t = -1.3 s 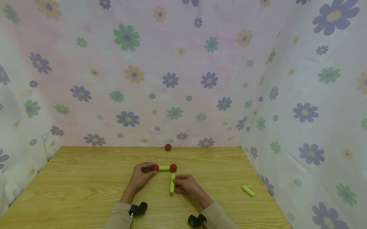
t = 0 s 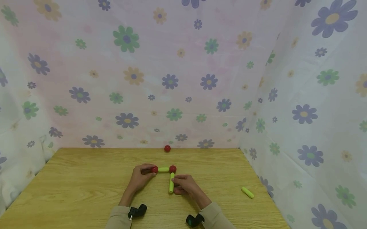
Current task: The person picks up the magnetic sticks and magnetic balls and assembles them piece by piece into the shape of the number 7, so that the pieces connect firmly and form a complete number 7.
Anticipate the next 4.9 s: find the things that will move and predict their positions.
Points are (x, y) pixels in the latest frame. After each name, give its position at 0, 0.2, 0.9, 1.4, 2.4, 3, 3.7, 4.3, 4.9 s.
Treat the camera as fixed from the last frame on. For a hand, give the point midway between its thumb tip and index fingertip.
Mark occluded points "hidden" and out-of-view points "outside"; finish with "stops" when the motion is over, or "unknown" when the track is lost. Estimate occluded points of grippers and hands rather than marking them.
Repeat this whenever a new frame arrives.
right hand: (176, 179) (176, 179) (176, 178) (176, 178) (178, 181) (180, 182) (185, 188) (193, 193) (223, 181)

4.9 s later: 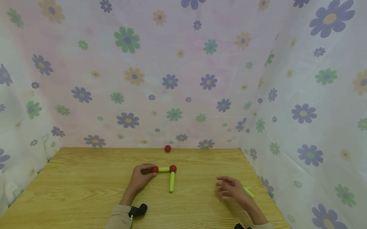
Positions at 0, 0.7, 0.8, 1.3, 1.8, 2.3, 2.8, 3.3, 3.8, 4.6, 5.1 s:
short yellow-green magnetic stick: (249, 192) (249, 192) (249, 192) (247, 192) (244, 189) (236, 186) (216, 186) (203, 187) (192, 197) (179, 199) (173, 199)
right hand: (222, 180) (250, 184) (250, 187) (250, 191) (248, 190) (239, 185) (219, 187) (206, 188) (195, 197) (182, 198) (176, 199)

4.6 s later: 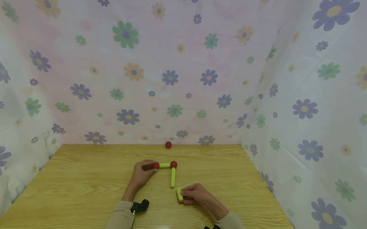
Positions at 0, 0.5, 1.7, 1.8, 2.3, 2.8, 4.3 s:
short yellow-green magnetic stick: (179, 195) (174, 195) (176, 194) (176, 195) (175, 200) stops
right hand: (183, 194) (177, 195) (178, 193) (178, 194) (178, 200) stops

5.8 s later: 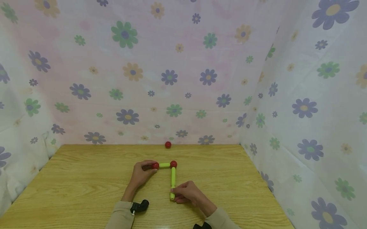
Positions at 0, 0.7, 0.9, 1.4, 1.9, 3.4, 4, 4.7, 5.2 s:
long yellow-green magnetic stick: (173, 177) (174, 176) (173, 176) (176, 175) (181, 174) (185, 173) stops
short yellow-green magnetic stick: (173, 193) (171, 193) (171, 192) (173, 191) (180, 189) (184, 189) stops
red magnetic ball: (168, 145) (168, 145) (168, 145) (168, 145) (168, 145) (168, 144) (164, 149) (161, 151) (159, 158)
red magnetic ball: (156, 165) (157, 165) (157, 165) (160, 164) (165, 164) (169, 163) stops
short yellow-green magnetic stick: (165, 165) (166, 164) (166, 164) (169, 163) (173, 163) (178, 162) stops
red magnetic ball: (174, 164) (175, 164) (175, 164) (178, 163) (182, 162) (186, 162) stops
left hand: (160, 167) (160, 167) (160, 166) (158, 165) (157, 161) (174, 144) (169, 150) (165, 152) (163, 159)
right hand: (174, 193) (173, 191) (172, 191) (175, 189) (182, 188) (187, 186) stops

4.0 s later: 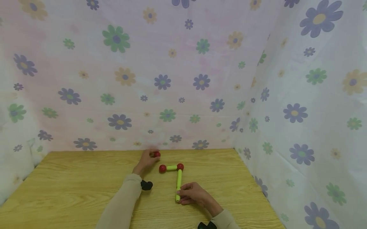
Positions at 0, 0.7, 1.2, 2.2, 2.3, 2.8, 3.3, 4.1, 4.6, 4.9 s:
long yellow-green magnetic stick: (179, 179) (179, 179) (179, 179) (175, 178) stops
short yellow-green magnetic stick: (178, 195) (178, 196) (177, 195) (173, 193) stops
red magnetic ball: (157, 155) (154, 157) (152, 164) (157, 187) (158, 187) (160, 190) (163, 196) (168, 202) stops
red magnetic ball: (163, 169) (163, 169) (163, 169) (159, 168) stops
left hand: (162, 155) (159, 157) (156, 164) (162, 187) (164, 186) (166, 189) (168, 197) (173, 203) stops
right hand: (180, 193) (180, 193) (180, 193) (175, 193) stops

